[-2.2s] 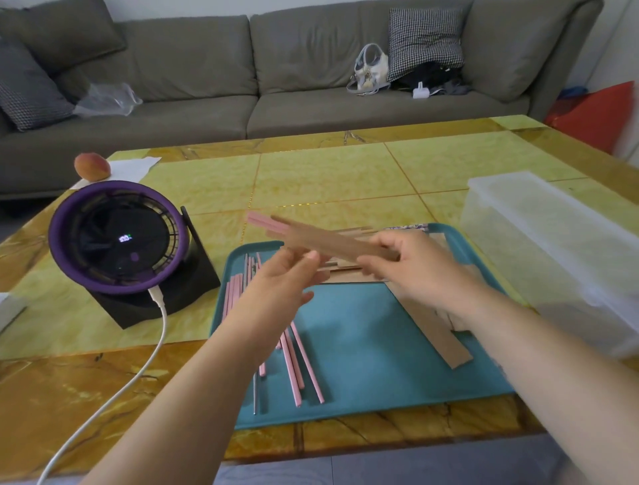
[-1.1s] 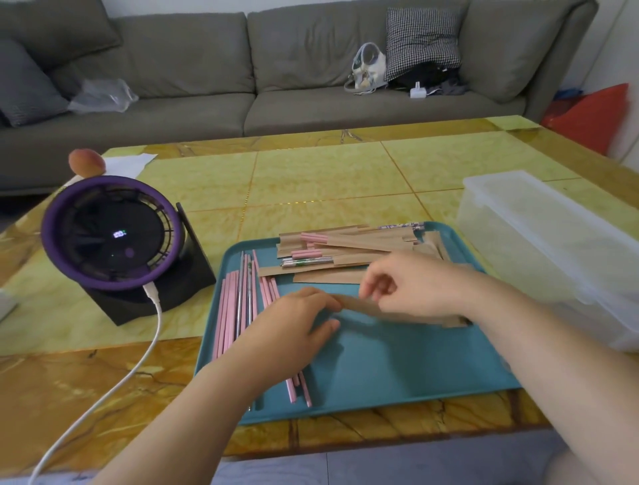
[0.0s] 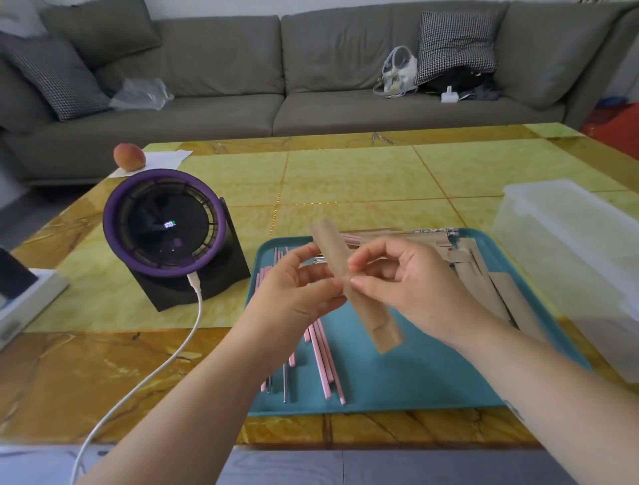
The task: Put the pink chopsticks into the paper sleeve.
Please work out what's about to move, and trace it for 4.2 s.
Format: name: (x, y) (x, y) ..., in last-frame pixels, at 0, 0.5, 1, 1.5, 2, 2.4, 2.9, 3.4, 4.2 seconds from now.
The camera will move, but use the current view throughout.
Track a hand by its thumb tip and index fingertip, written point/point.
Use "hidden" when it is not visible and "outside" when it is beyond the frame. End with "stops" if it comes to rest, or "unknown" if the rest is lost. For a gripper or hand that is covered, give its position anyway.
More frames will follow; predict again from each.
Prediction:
brown paper sleeve: (355, 287) (338, 273) (260, 244) (194, 251) (179, 249) (185, 251) (201, 250) (211, 254) (202, 257)
pair of pink chopsticks: (321, 340) (321, 340) (321, 340) (321, 340) (340, 327) (383, 342) (352, 308) (383, 318) (372, 306)
left hand: (342, 281)/(334, 244) (304, 238)/(281, 178) (281, 247)/(285, 254) (252, 242)/(257, 228) (242, 241)/(249, 225) (245, 243)/(249, 227) (256, 245)/(259, 232) (262, 246)/(264, 242) (256, 248)/(260, 242)
right hand: (348, 282)/(348, 264) (362, 265)/(355, 262) (325, 289)/(326, 294) (317, 308)/(321, 292) (323, 303)/(322, 288) (370, 337)/(377, 338) (356, 288)/(338, 302) (389, 315)/(383, 317) (371, 313)/(370, 304)

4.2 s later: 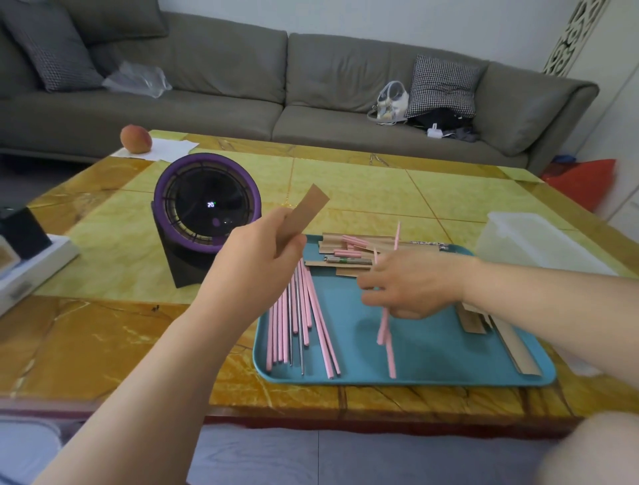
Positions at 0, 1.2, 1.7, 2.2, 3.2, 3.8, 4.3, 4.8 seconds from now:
brown paper sleeve: (290, 226) (333, 260) (365, 297) (362, 296) (369, 305) (367, 296) (367, 286) (385, 271)
pair of pink chopsticks: (387, 295) (433, 233) (466, 228) (429, 248) (434, 250) (403, 258) (400, 246) (399, 259)
left hand: (302, 232)/(305, 228) (351, 242)/(356, 250) (391, 273)/(400, 289) (387, 269)/(397, 290) (406, 284)/(405, 301) (395, 271)/(404, 287) (388, 258)/(401, 276) (383, 262)/(391, 242)
right hand: (382, 303)/(380, 296) (423, 199)/(415, 222) (480, 192)/(466, 211) (433, 212)/(422, 225) (474, 199)/(453, 208) (451, 206)/(434, 208) (420, 225)/(432, 183) (428, 228)/(432, 223)

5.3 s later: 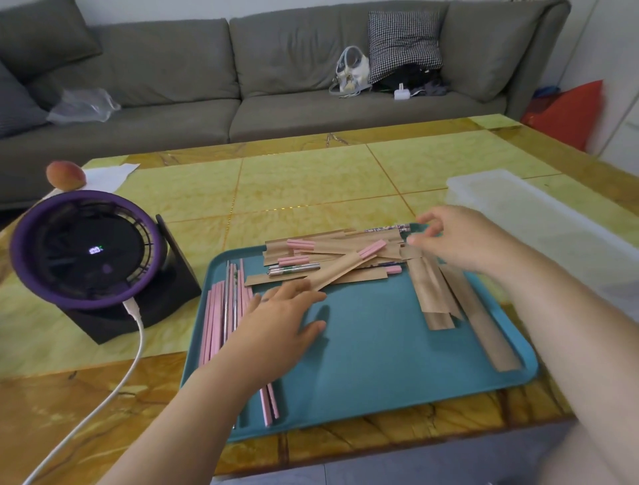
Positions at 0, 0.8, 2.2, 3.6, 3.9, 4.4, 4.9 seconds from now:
brown paper sleeve: (428, 283) (436, 283) outside outside outside outside (147, 364)
pair of pink chopsticks: (267, 395) (267, 395) (210, 383) (223, 410) (231, 399) (131, 307) (290, 311)
left hand: (325, 316)/(328, 284) (332, 323)/(334, 286) (162, 241)/(178, 228) (109, 243)/(127, 225) (113, 242)/(130, 227) (117, 245)/(135, 228) (283, 290)/(282, 293)
right hand: (404, 234)/(412, 214) (429, 254)/(419, 228) (241, 359)/(255, 362) (266, 370)/(269, 357) (268, 358)/(250, 370) (230, 235)/(230, 250) (312, 243)/(301, 261)

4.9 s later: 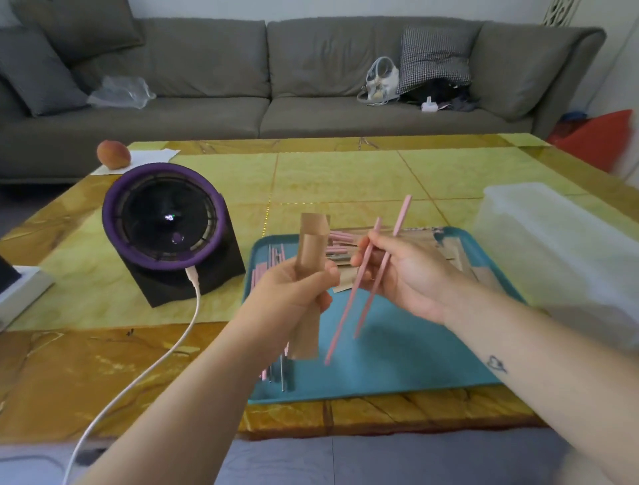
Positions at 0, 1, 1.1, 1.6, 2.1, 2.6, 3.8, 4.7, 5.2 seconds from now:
brown paper sleeve: (309, 285) (347, 293) (346, 294) (347, 295) (335, 296) (338, 313) (332, 319) (337, 320) (366, 256)
pair of pink chopsticks: (367, 280) (395, 274) (391, 282) (387, 279) (436, 231) (464, 213) (432, 247) (376, 271) (390, 248)
left hand: (341, 270)/(338, 272) (388, 276)/(388, 282) (386, 279)/(387, 280) (386, 284)/(384, 284) (362, 258)/(374, 275) (378, 270)/(389, 296) (377, 274)/(384, 303) (377, 276)/(389, 297) (363, 296)/(364, 258)
right hand: (365, 232)/(357, 246) (391, 254)/(381, 253) (379, 261)/(372, 269) (370, 264)/(384, 279) (438, 197)/(427, 217) (470, 184)/(456, 197) (438, 200)/(430, 212) (377, 244)/(367, 233) (428, 233)/(428, 224)

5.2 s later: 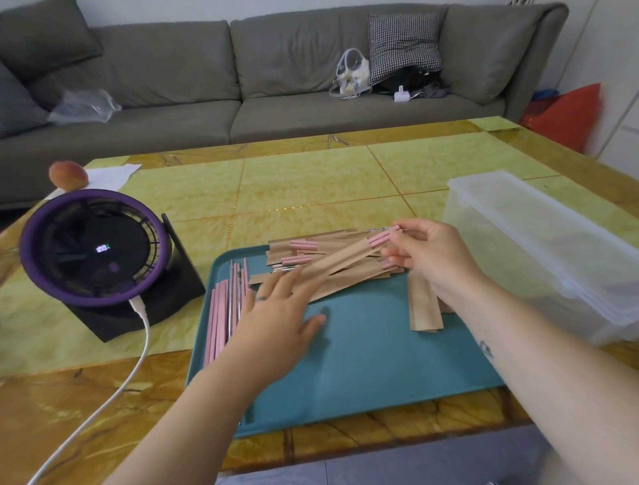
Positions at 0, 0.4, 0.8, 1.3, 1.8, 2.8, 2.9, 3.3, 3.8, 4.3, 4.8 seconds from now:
pair of pink chopsticks: (344, 256) (359, 266) stops
brown paper sleeve: (423, 295) (422, 289) (438, 283) (343, 266) (184, 256) (142, 252) (141, 252) (125, 251) (187, 273) (262, 320) (299, 337)
pair of pink chopsticks: (244, 285) (244, 285) (244, 285) (244, 285) (244, 285) (206, 354) (210, 351) (186, 351) (252, 256) (349, 264) (394, 230)
left hand: (324, 309)/(324, 267) (331, 323)/(325, 283) (332, 327)/(326, 285) (350, 271)/(350, 252) (187, 223)/(215, 215) (145, 212)/(177, 208) (144, 211)/(176, 207) (123, 211)/(156, 204) (185, 230)/(218, 230) (276, 276)/(298, 277) (331, 288)/(348, 301)
right hand: (389, 234)/(390, 223) (404, 277)/(414, 230) (436, 265)/(426, 225) (348, 257)/(351, 239) (291, 308)/(281, 310) (265, 321)/(262, 338) (265, 319)/(263, 337) (243, 340)/(244, 342) (258, 203)/(264, 227) (345, 232)/(341, 249) (390, 196)/(386, 214)

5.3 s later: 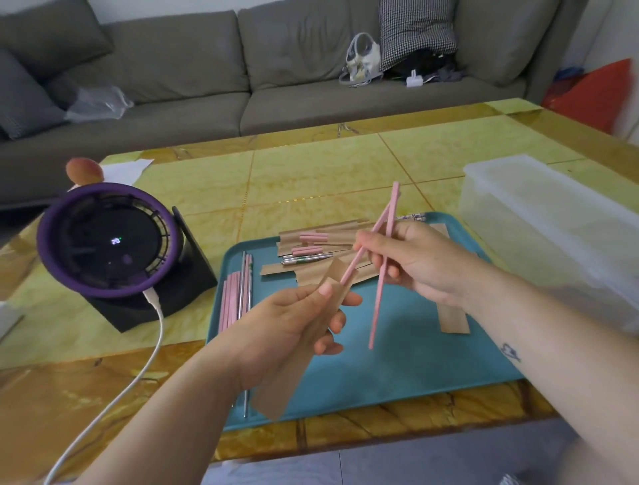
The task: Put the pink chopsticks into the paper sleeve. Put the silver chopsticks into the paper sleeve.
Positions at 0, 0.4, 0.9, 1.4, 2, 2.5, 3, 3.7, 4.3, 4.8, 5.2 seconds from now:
brown paper sleeve: (304, 338) (302, 340) (305, 341) (302, 343) (333, 256) (345, 253) stops
pair of pink chopsticks: (374, 260) (371, 269) (383, 237) (342, 282) (351, 247) (366, 252) stops
brown paper sleeve: (450, 308) (450, 308) (450, 308) (450, 308) (450, 308) (446, 289) (464, 257) (297, 260) (61, 244) (37, 252) (46, 244)
silver chopstick: (249, 295) (249, 295) (249, 295) (249, 295) (249, 295) (249, 295) (249, 295) (249, 295) (240, 342) (267, 330) (239, 313)
left hand: (336, 284)/(366, 306) (336, 286)/(363, 309) (341, 298)/(358, 314) (342, 296)/(363, 317) (322, 281)/(320, 237) (337, 311)/(334, 273) (339, 311)/(334, 271) (311, 256)/(333, 266) (115, 219)/(155, 217) (99, 221)/(140, 219) (109, 219)/(147, 215)
right hand: (354, 233)/(354, 249) (355, 236)/(352, 255) (409, 188)/(394, 202) (369, 210)/(366, 200) (390, 217)/(385, 213) (421, 252)/(423, 222) (449, 225)/(432, 202) (330, 239)/(324, 226) (247, 309)/(252, 307) (274, 306)/(281, 301) (246, 272)/(249, 288)

